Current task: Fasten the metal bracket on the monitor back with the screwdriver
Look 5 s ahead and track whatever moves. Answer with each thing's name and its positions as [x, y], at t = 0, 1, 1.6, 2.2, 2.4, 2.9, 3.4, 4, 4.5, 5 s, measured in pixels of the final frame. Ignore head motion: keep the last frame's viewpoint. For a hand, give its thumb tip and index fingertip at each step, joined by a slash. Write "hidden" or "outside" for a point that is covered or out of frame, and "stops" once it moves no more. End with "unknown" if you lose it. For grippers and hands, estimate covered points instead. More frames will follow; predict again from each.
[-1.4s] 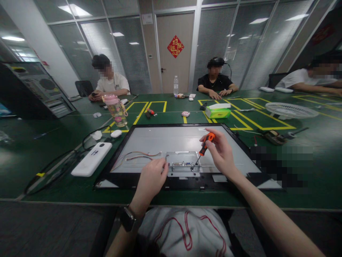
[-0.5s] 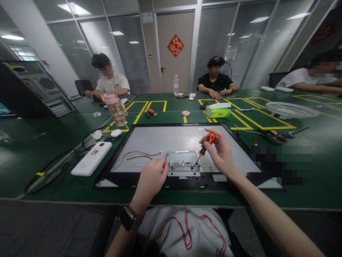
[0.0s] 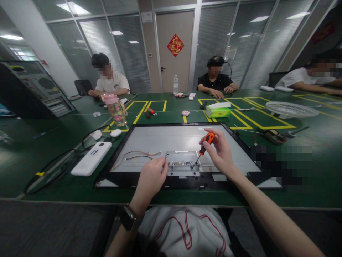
right hand: [204, 143]/[205, 131] [203, 143]/[204, 131] [203, 143]/[204, 131] [204, 143]/[204, 131] [205, 143]/[204, 132] [205, 141]/[206, 131] [206, 141]/[206, 130] [208, 140]/[206, 131] [209, 140]/[206, 131] [211, 139]/[207, 131]

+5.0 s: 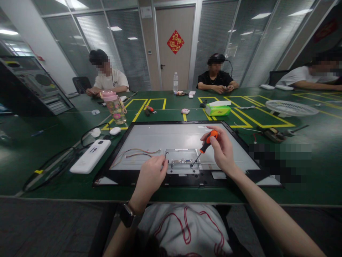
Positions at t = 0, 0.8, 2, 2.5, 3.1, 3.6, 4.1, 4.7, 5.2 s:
right hand: [211, 137]/[207, 129] [209, 138]/[206, 129] [209, 138]/[206, 130] [208, 137]/[206, 129] [209, 139]/[206, 131] [215, 135]/[209, 133] [217, 135]/[212, 135] [216, 136]/[211, 137] [217, 136]/[213, 133]

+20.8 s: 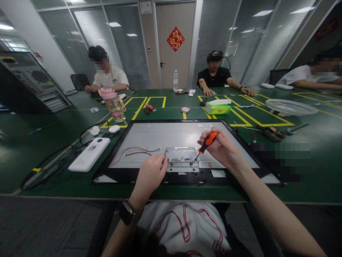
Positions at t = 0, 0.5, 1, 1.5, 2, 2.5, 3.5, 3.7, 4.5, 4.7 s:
right hand: [216, 134]/[212, 132] [215, 134]/[205, 134] [217, 132]/[210, 136] [218, 128]/[211, 136] [222, 128]/[210, 136] [219, 126]/[209, 138] [218, 129]/[206, 138] [217, 133]/[206, 142] [219, 129]/[206, 143] [219, 127]/[206, 145]

